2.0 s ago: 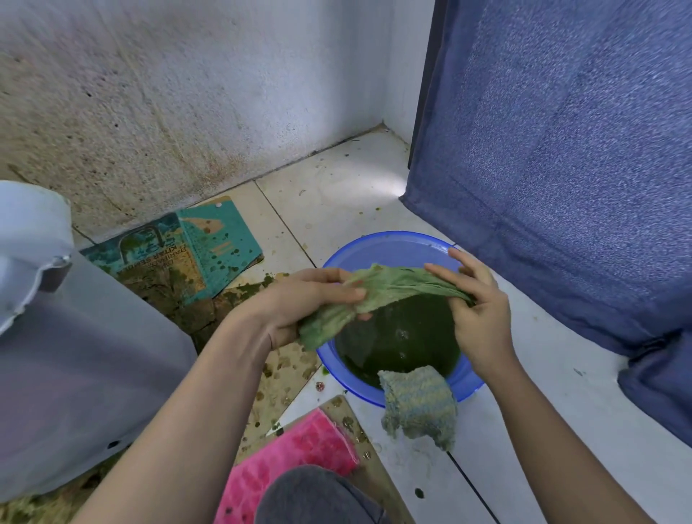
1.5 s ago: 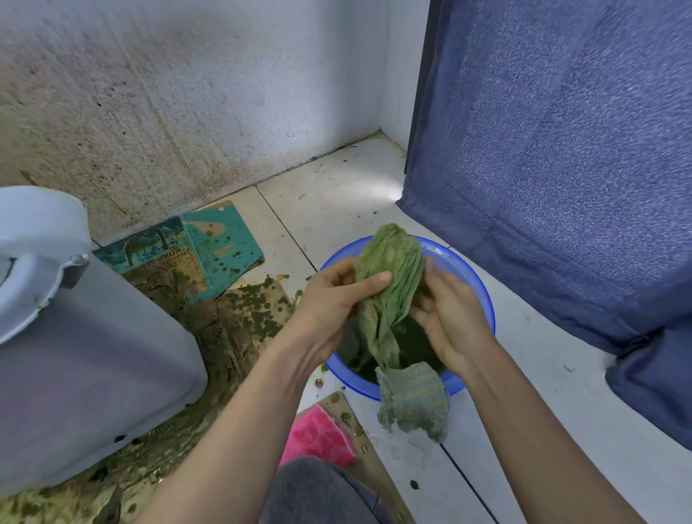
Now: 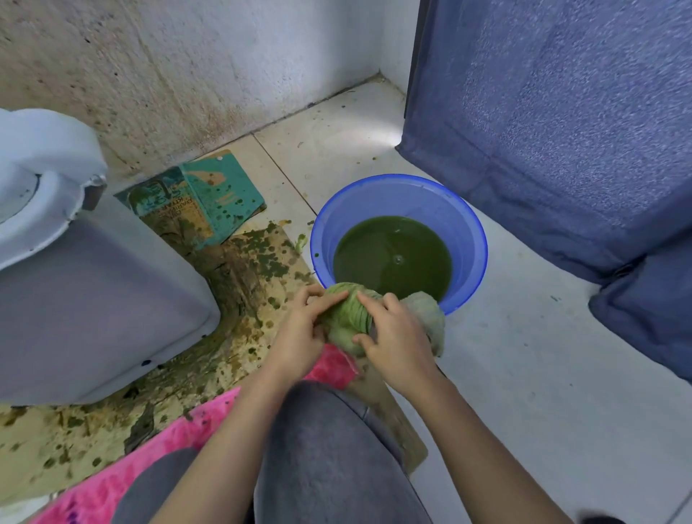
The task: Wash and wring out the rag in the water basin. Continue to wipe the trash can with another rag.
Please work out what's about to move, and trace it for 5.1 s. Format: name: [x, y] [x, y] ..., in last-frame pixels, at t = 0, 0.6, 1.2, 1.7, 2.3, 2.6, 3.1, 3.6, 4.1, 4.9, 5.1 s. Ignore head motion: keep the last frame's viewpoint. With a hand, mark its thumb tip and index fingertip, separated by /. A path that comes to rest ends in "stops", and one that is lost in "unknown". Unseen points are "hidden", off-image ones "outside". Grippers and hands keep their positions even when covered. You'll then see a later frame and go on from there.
green rag: [349, 316] [365, 318] [341, 321] stops
pale grey-green striped rag: [426, 318] [426, 318] [414, 331] [239, 348] outside outside outside outside outside [25, 166] [29, 200]
grey trash can with white lid: [81, 270] [81, 270] [81, 270] [81, 270] [81, 270] [81, 270] [81, 270] [27, 283] outside outside outside
left hand: [313, 334]/[347, 293] [344, 313]/[370, 289] [368, 297]/[387, 339] [222, 340]/[233, 298] outside outside outside outside outside [54, 206]/[37, 222] [38, 177]/[26, 192]
right hand: [354, 334]/[358, 286] [438, 308]/[475, 309] [419, 313]/[403, 302] [291, 299]/[254, 327] outside outside outside [7, 144]/outside [18, 128]/outside [57, 126]/[17, 121] [55, 124]/[11, 117]

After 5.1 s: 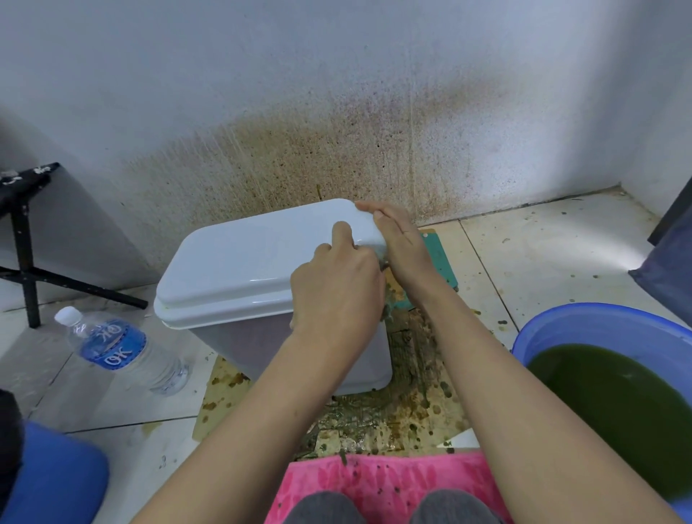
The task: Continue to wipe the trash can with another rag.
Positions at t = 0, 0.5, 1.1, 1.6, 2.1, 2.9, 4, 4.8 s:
pale grey-green striped rag: [369, 272] [363, 342] [386, 368] [427, 297] [375, 261] [371, 252] [393, 334] [367, 320]
grey trash can with white lid: [278, 294] [269, 308] [269, 308] [288, 304] [283, 298] [275, 296] stops
left hand: [374, 257]/[360, 262] [364, 289]/[379, 291] [393, 329]/[382, 315] [333, 210]/[334, 207] [339, 224]/[342, 215] [343, 226]/[346, 214] [345, 222]/[349, 205] [350, 224]/[352, 202]
right hand: [378, 215]/[357, 207] [408, 273]/[374, 273] [375, 352]/[373, 311] [409, 283]/[427, 274] [373, 261]/[370, 243] [378, 242]/[375, 245] [403, 280]/[404, 272] [363, 310]/[363, 295]

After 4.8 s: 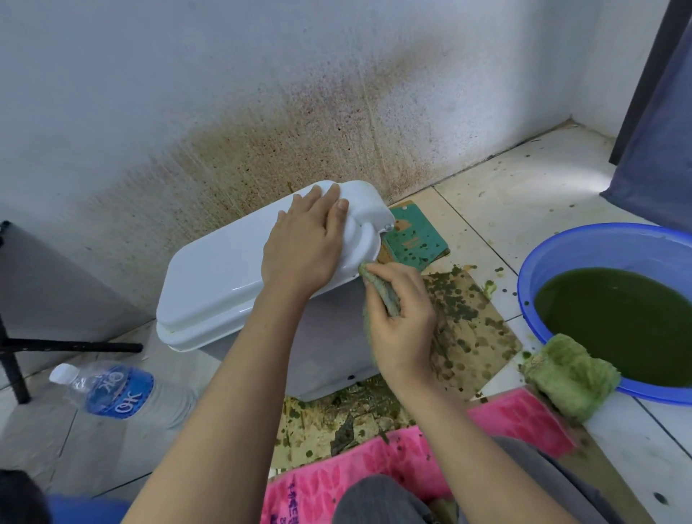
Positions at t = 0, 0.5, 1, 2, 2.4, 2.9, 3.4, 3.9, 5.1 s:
pale grey-green striped rag: [381, 292] [385, 282] [386, 229] [354, 304] [292, 345] [246, 356] [212, 324] [180, 341] [169, 364]
grey trash can with white lid: [281, 292] [284, 294] [285, 297] [281, 301] [275, 305] [256, 320] [276, 305] [278, 305] [285, 302]
left hand: [340, 202]/[335, 183] [340, 205]/[335, 185] [337, 208]/[336, 185] [248, 243]/[246, 226] [229, 240]/[249, 236] [250, 349]/[230, 333] [216, 343]/[214, 319] [179, 350]/[182, 335] [172, 353]/[147, 341]
right hand: [374, 283]/[371, 268] [379, 267]/[380, 254] [375, 226]/[369, 216] [349, 292]/[350, 279] [280, 325]/[273, 312] [273, 288]/[280, 310] [284, 253]/[282, 239] [286, 254]/[284, 239] [200, 274]/[215, 241]

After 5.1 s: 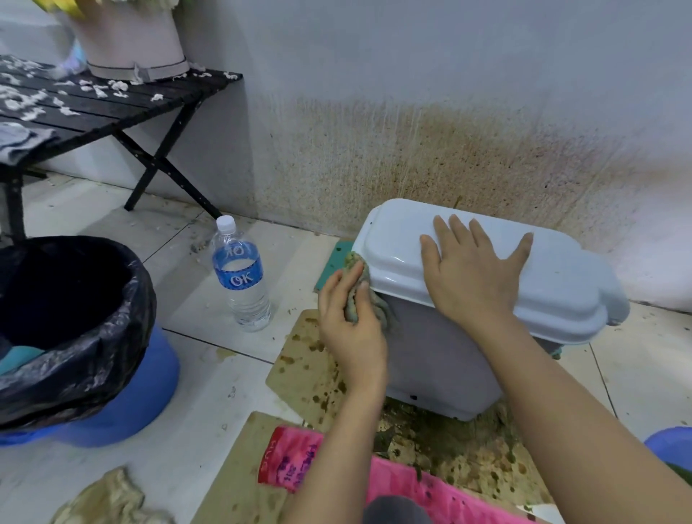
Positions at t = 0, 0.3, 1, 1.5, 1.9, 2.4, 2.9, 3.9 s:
pale grey-green striped rag: [360, 290] [376, 318] [532, 273] [558, 268] [408, 230] [400, 264] [321, 334] [344, 243]
grey trash can with white lid: [470, 308] [466, 310] [456, 305] [456, 301] [460, 309] [491, 320] [457, 324] [457, 317]
left hand: [364, 281]/[361, 260] [369, 288]/[359, 269] [556, 283]/[555, 255] [603, 268]/[592, 235] [418, 199]/[406, 192] [382, 229]/[387, 217] [307, 296]/[300, 279] [344, 239]/[342, 234]
right hand: [430, 237]/[442, 215] [452, 226]/[457, 206] [604, 247]/[578, 243] [618, 250]/[583, 250] [617, 249]/[580, 248] [449, 231]/[458, 207] [398, 245]/[407, 223] [382, 248]/[393, 222]

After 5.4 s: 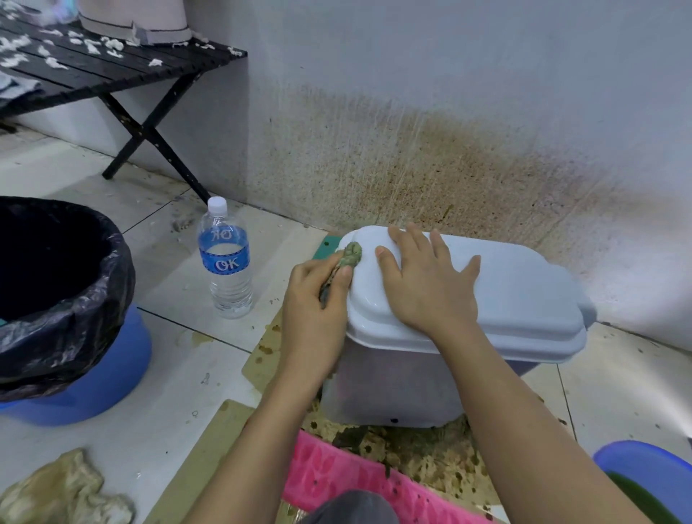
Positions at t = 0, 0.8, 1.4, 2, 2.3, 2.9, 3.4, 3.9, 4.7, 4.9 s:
pale grey-green striped rag: [341, 268] [343, 303] [348, 230] [369, 254] [427, 269] [444, 267] [428, 303] [390, 334] [451, 320] [460, 328]
grey trash can with white lid: [449, 327] [452, 334] [438, 293] [443, 291] [448, 291] [449, 291] [447, 291] [443, 291] [454, 288] [454, 289]
left hand: [346, 269]/[345, 252] [357, 297]/[348, 272] [359, 195]/[359, 187] [382, 260]/[372, 239] [439, 272]/[447, 251] [456, 270]/[464, 252] [421, 310]/[442, 295] [380, 335]/[401, 327] [440, 326]/[474, 318] [452, 333]/[487, 327]
right hand: [385, 246]/[393, 223] [389, 246]/[395, 225] [553, 236]/[563, 227] [531, 215]/[535, 220] [535, 218]/[534, 222] [531, 222]/[535, 225] [533, 219]/[534, 223] stops

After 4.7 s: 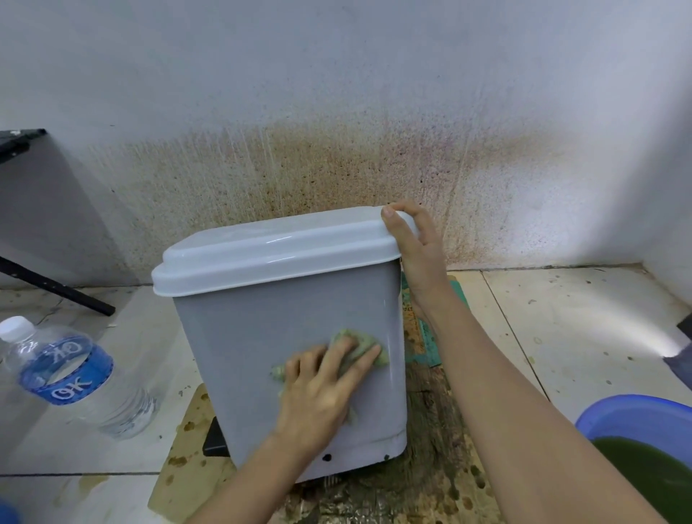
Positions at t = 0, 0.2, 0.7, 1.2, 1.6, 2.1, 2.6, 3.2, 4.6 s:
pale grey-green striped rag: [346, 357] [362, 359] [386, 489] outside outside outside [404, 402] [390, 437] [464, 431]
grey trash can with white lid: [294, 337] [297, 338] [299, 361] [310, 435] [321, 435] [330, 365] [315, 316] [319, 317] [358, 396]
left hand: [336, 369]/[371, 343] [354, 370]/[393, 346] [398, 447]/[418, 428] outside/[457, 517] outside/[609, 499] [421, 272]/[354, 234] [388, 221]/[336, 205] [386, 220]/[336, 204] [390, 328]/[398, 322]
right hand: [384, 209]/[384, 212] [384, 211]/[384, 212] [405, 248]/[404, 233] [438, 326]/[437, 286] [629, 510]/[544, 472] [563, 499]/[506, 476] [384, 412]/[399, 373] [379, 441]/[393, 421] [456, 355]/[447, 339]

